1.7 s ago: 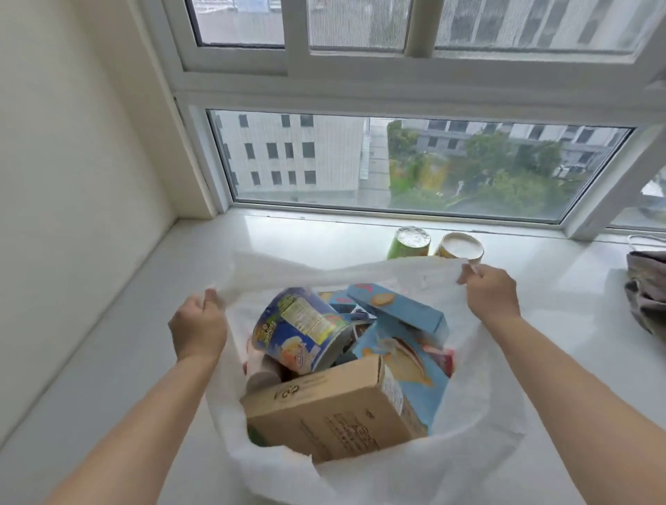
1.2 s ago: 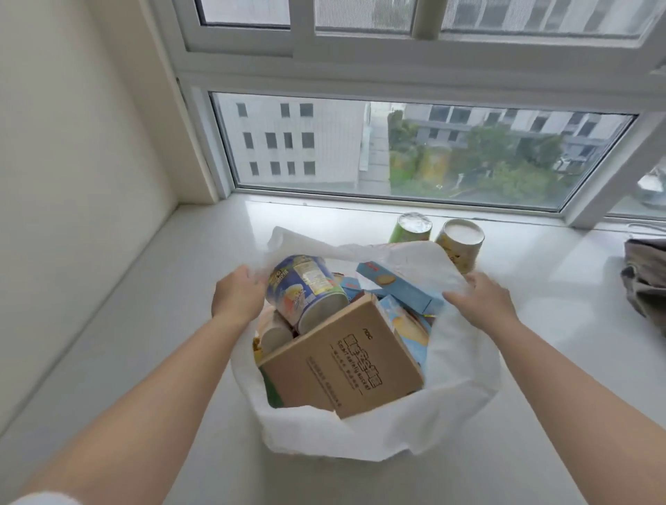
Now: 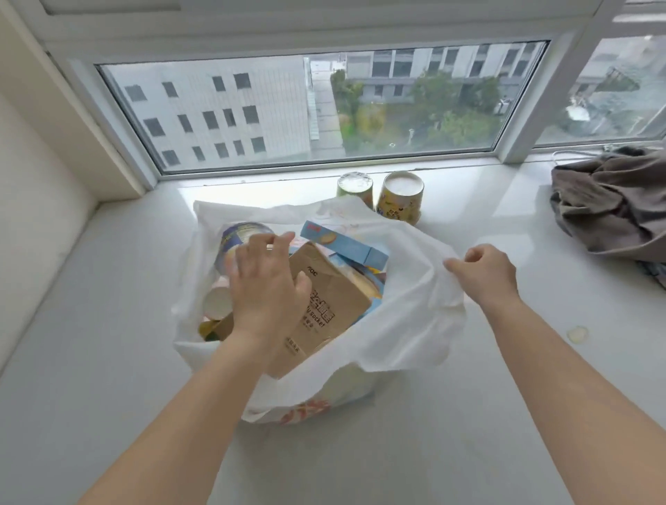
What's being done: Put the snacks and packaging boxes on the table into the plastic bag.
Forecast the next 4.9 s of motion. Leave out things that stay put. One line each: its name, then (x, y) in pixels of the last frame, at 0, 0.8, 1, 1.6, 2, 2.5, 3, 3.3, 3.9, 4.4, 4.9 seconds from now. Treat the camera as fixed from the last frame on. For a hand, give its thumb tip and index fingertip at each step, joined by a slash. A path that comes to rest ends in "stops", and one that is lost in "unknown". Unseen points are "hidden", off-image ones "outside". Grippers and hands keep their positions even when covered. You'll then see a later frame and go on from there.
white plastic bag: (317, 312) (289, 317) stops
green instant noodle cup: (355, 188) (355, 188) (361, 194) (359, 208) (382, 243) (406, 244) (398, 246) (442, 255) (378, 178) (321, 242) (294, 264)
yellow instant noodle cup: (401, 197) (401, 197) (400, 193) (399, 206) (432, 248) (463, 260) (464, 262) (475, 288) (478, 281) (434, 293) (405, 279)
left hand: (299, 272)/(288, 233) (370, 197)/(365, 184) (370, 197)/(363, 174) (374, 206)/(367, 184) (393, 247)/(384, 221) (389, 227)/(392, 213) (411, 253)/(373, 233) (447, 268)/(417, 243) (375, 198)/(315, 161) (316, 291)/(310, 232) (296, 305)/(266, 250)
right hand: (446, 258)/(461, 264) (428, 208)/(430, 201) (401, 200)/(404, 176) (388, 203)/(393, 176) (425, 239)/(432, 211) (474, 235)/(474, 235) (448, 264)/(478, 240) (481, 274)/(508, 270) (533, 284)/(486, 279) (485, 294)/(445, 298) (440, 275)/(416, 279)

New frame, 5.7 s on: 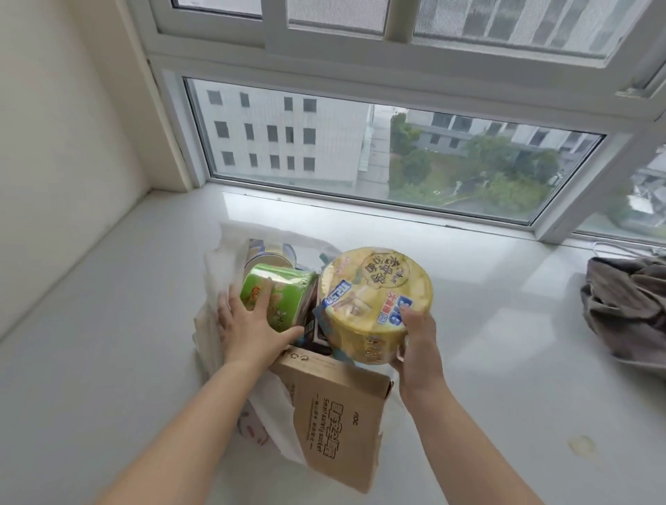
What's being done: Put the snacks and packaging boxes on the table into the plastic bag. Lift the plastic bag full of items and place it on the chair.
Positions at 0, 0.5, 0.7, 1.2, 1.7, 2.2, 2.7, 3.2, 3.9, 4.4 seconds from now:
white plastic bag: (286, 349) (290, 344) (286, 346) (283, 344) (286, 327) (283, 334) (313, 347) (309, 347) (344, 353) (355, 375)
green instant noodle cup: (279, 297) (239, 297) stops
yellow instant noodle cup: (373, 304) (315, 320) (313, 321) (348, 307) (319, 294) (292, 297) (313, 313) (327, 320) (334, 301) (334, 301)
brown cardboard box: (328, 414) (328, 414) (328, 414) (328, 414) (328, 414) (328, 414) (328, 414) (328, 414) (336, 381) (341, 334)
left hand: (303, 323)/(266, 273) (209, 324)/(216, 342) (205, 314)/(213, 338) (228, 321)/(201, 317) (198, 238)/(217, 244) (216, 237)/(224, 241) (352, 365)/(351, 304) (356, 354)/(356, 305) (383, 390)/(361, 339) (394, 357)/(374, 313)
right hand: (400, 311)/(398, 294) (309, 348)/(348, 288) (313, 350)/(348, 287) (359, 315)/(408, 291) (334, 306)/(362, 270) (309, 294)/(328, 270) (330, 315)/(339, 302) (389, 393)/(390, 398) (449, 369)/(461, 379) (484, 284)/(484, 312)

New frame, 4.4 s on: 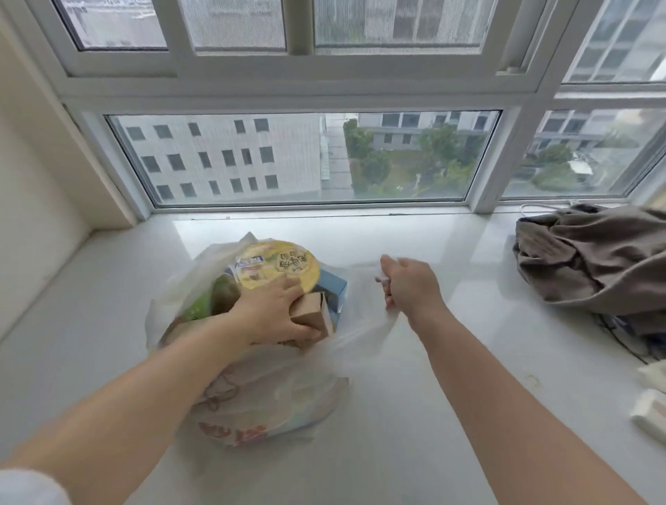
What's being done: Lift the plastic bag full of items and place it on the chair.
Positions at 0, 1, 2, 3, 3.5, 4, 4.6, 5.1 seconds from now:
white plastic bag: (265, 349) (279, 332) (256, 362) outside hidden hidden outside outside
green instant noodle cup: (203, 304) (203, 304) (196, 331) outside hidden hidden outside outside
yellow instant noodle cup: (276, 269) (276, 269) (332, 289) (137, 378) hidden hidden outside outside
brown cardboard box: (276, 325) (301, 341) (280, 337) (125, 502) hidden hidden outside outside
left hand: (322, 333)/(306, 300) (335, 295)/(328, 292) (226, 215)/(217, 230) outside unknown
right hand: (383, 251)/(383, 275) (382, 174)/(381, 203) (343, 232)/(344, 235) (72, 169)/(64, 211) unknown

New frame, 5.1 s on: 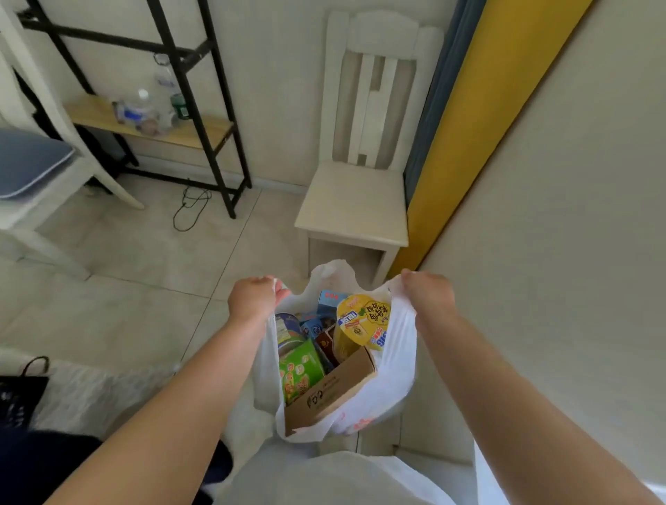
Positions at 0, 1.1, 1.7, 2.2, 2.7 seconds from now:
white plastic bag: (338, 354) (385, 110) (376, 95) (376, 100) (375, 107)
green instant noodle cup: (301, 372) (365, 118) (360, 99) (362, 106) hidden
yellow instant noodle cup: (362, 325) (397, 93) (390, 86) stops
brown cardboard box: (330, 390) (386, 119) (374, 108) (377, 114) (379, 123)
left hand: (268, 280)/(274, 283) (350, 52)/(358, 65) (358, 54)/(361, 67) (363, 61)/(364, 73) (384, 96)/(388, 100)
right hand: (400, 271)/(401, 276) (422, 42)/(420, 43) (415, 63)/(419, 69) (408, 75)/(409, 82) (405, 79)/(404, 90)

